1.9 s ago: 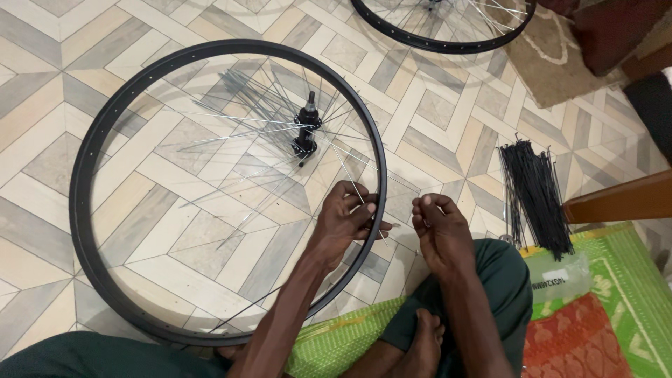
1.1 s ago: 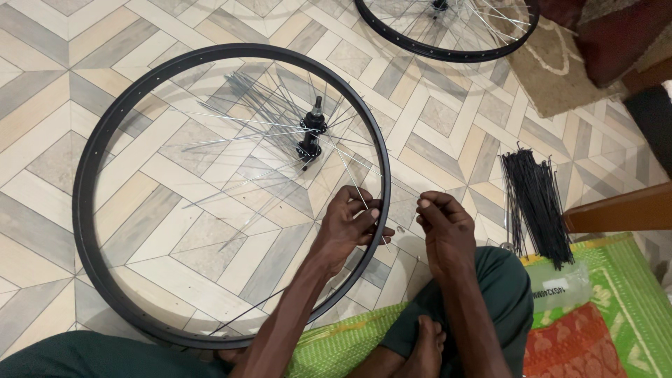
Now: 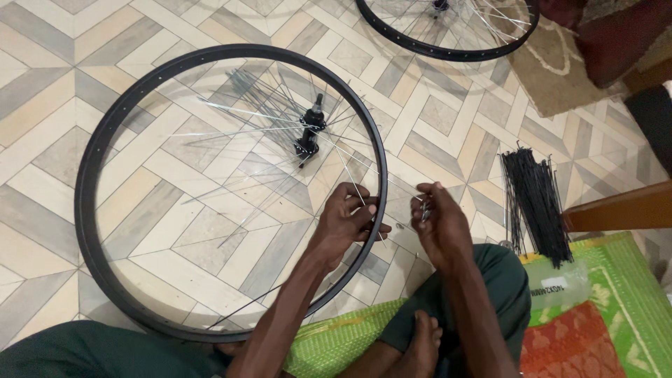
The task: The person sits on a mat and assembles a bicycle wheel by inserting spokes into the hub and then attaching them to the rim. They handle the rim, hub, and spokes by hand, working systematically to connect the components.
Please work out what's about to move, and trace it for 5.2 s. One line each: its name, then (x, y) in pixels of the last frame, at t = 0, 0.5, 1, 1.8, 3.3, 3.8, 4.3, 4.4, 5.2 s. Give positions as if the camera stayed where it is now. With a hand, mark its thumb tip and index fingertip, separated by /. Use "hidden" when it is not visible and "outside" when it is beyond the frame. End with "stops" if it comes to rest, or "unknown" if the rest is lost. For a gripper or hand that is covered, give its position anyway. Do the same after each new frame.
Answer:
black bicycle wheel rim: (231, 193) (232, 190) (229, 194) (232, 189) (233, 189) (236, 191) (240, 205) (248, 199) (268, 205)
black wheel hub with silver spokes: (310, 132) (310, 131) (290, 147) (292, 145) (290, 144) (290, 145) (266, 151) (272, 148) (288, 151)
handful of small metal spoke nipples: (424, 209) (424, 214) (415, 231) (400, 260) (402, 255) (399, 261) (374, 250) (379, 242) hidden
left hand: (373, 206)/(366, 196) (373, 207)/(366, 198) (372, 206)/(363, 196) (373, 204)/(363, 195) (375, 204)/(364, 194) (374, 202)/(364, 193) (365, 185)/(353, 178) (369, 180)/(358, 174) (267, 155)/(267, 139)
right hand: (439, 186)/(421, 190) (427, 188)/(418, 189) (414, 247)/(404, 243) (402, 237)/(399, 233) (410, 228)/(397, 234) (406, 231)/(399, 232) (397, 213)/(372, 210) (404, 206)/(379, 204) (425, 189)/(401, 184)

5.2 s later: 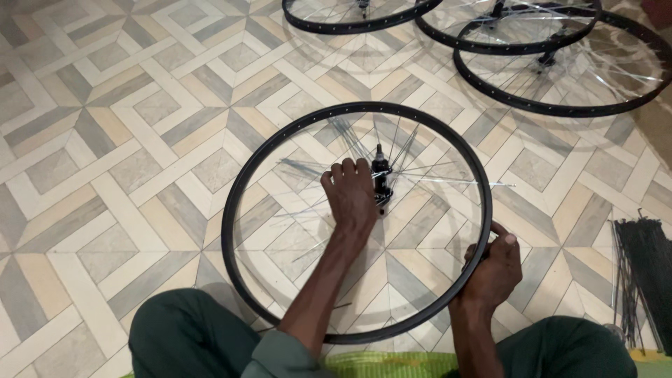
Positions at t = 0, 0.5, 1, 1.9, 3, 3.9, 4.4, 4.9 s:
left hand: (362, 181)/(364, 168) (355, 171)/(365, 159) (353, 177)/(365, 157) (376, 188)/(394, 193) (368, 198)/(345, 201) (365, 217)/(366, 214) (375, 217)/(376, 221) (411, 226)/(402, 219)

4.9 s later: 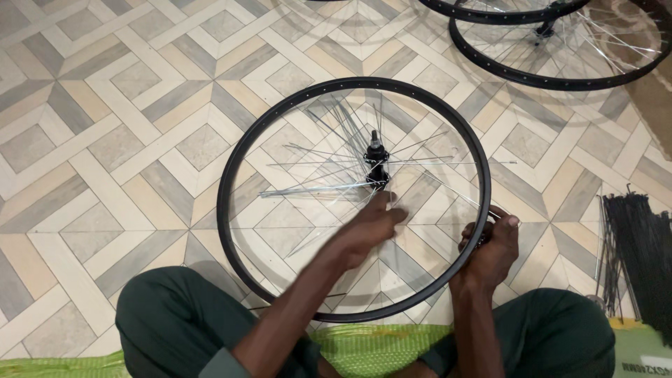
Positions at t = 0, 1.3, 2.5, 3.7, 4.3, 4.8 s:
black bicycle wheel rim: (354, 200) (356, 202) (345, 188) (341, 192) stops
black wheel hub with silver spokes: (377, 165) (378, 167) (372, 144) stops
handful of small metal spoke nipples: (482, 237) (483, 241) (494, 254) (482, 239) hidden hidden
left hand: (404, 208)/(395, 201) (369, 184)/(376, 191) (448, 206)/(452, 213) (456, 193)/(452, 201) (456, 199)/(453, 209) (456, 198)/(453, 207)
right hand: (518, 218)/(489, 211) (520, 219)/(488, 210) (500, 245)/(499, 234) (489, 227)/(488, 219) (485, 221)/(485, 214) (495, 209)/(480, 209)

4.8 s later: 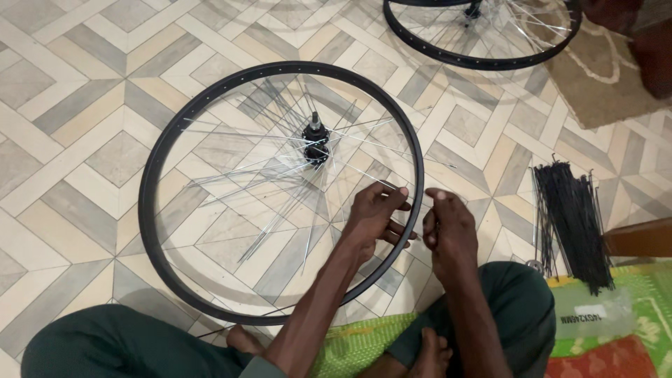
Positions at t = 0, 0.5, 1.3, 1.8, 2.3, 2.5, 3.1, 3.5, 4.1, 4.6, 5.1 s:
black bicycle wheel rim: (281, 193) (281, 192) (287, 193) (286, 186) (290, 187) (288, 186) (281, 179) (287, 179) stops
handful of small metal spoke nipples: hidden hidden (426, 230) (425, 230) (432, 249) (431, 249) (433, 242) (434, 241) hidden hidden hidden
left hand: (405, 189)/(402, 198) (403, 188)/(401, 196) (366, 196)/(356, 190) (397, 210)/(396, 213) (404, 199)/(400, 206) (404, 194)/(398, 201) (408, 196)/(401, 201) (412, 195)/(403, 200) stops
right hand: (441, 197)/(427, 198) (434, 201)/(430, 193) (433, 200)/(410, 209) (449, 194)/(416, 199) (436, 233)/(428, 224) (437, 235)/(433, 229) (437, 227)/(437, 220) (432, 221)/(433, 215) (437, 211)/(432, 207) (442, 206)/(429, 211) (435, 212)/(433, 205)

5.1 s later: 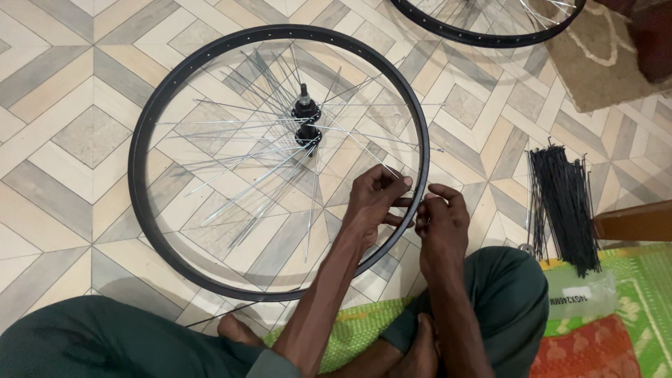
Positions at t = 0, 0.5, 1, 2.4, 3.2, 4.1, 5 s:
black wheel hub with silver spokes: (307, 123) (300, 122) (297, 124) (299, 123) (293, 123) (300, 123) (301, 121)
left hand: (410, 180)/(403, 184) (406, 180)/(399, 184) (318, 172)/(303, 144) (290, 166)/(286, 156) (291, 188)/(290, 177) (380, 168)/(372, 171) (362, 153)/(329, 127)
right hand: (431, 197)/(429, 189) (430, 194)/(421, 198) (431, 196)/(425, 204) (424, 203)/(420, 212) (420, 202)/(418, 210) (424, 200)/(422, 208) (423, 198)/(421, 205)

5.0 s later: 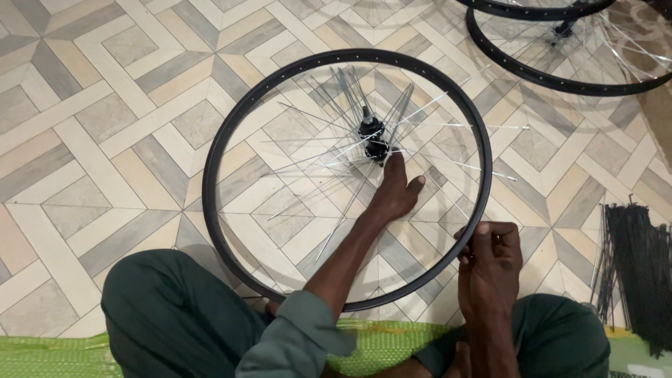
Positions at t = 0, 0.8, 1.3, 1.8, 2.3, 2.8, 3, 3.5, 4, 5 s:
black bicycle wheel rim: (346, 180) (348, 184) (353, 179) (351, 181) (352, 184) (365, 184) (363, 185) (364, 185) (363, 185) (357, 173)
handful of small metal spoke nipples: hidden hidden (477, 248) (483, 237) (484, 237) (500, 234) (499, 233) (500, 233) hidden hidden
left hand: (426, 174)/(398, 146) (366, 127)/(369, 121) (381, 155)/(384, 161) (402, 157)/(407, 155) (403, 157)/(396, 155) (344, 134)/(342, 135) (359, 127)/(350, 115) (361, 150)/(349, 128) (416, 170)/(438, 157) (462, 200)/(468, 209)
right hand: (484, 224)/(482, 230) (486, 225)/(483, 232) (490, 222)/(489, 220) (461, 225)/(479, 217) (464, 227)/(497, 211) (480, 224)/(495, 208) (478, 222)/(495, 209) (479, 222)/(495, 207) (481, 222)/(494, 209) (507, 237)/(502, 224)

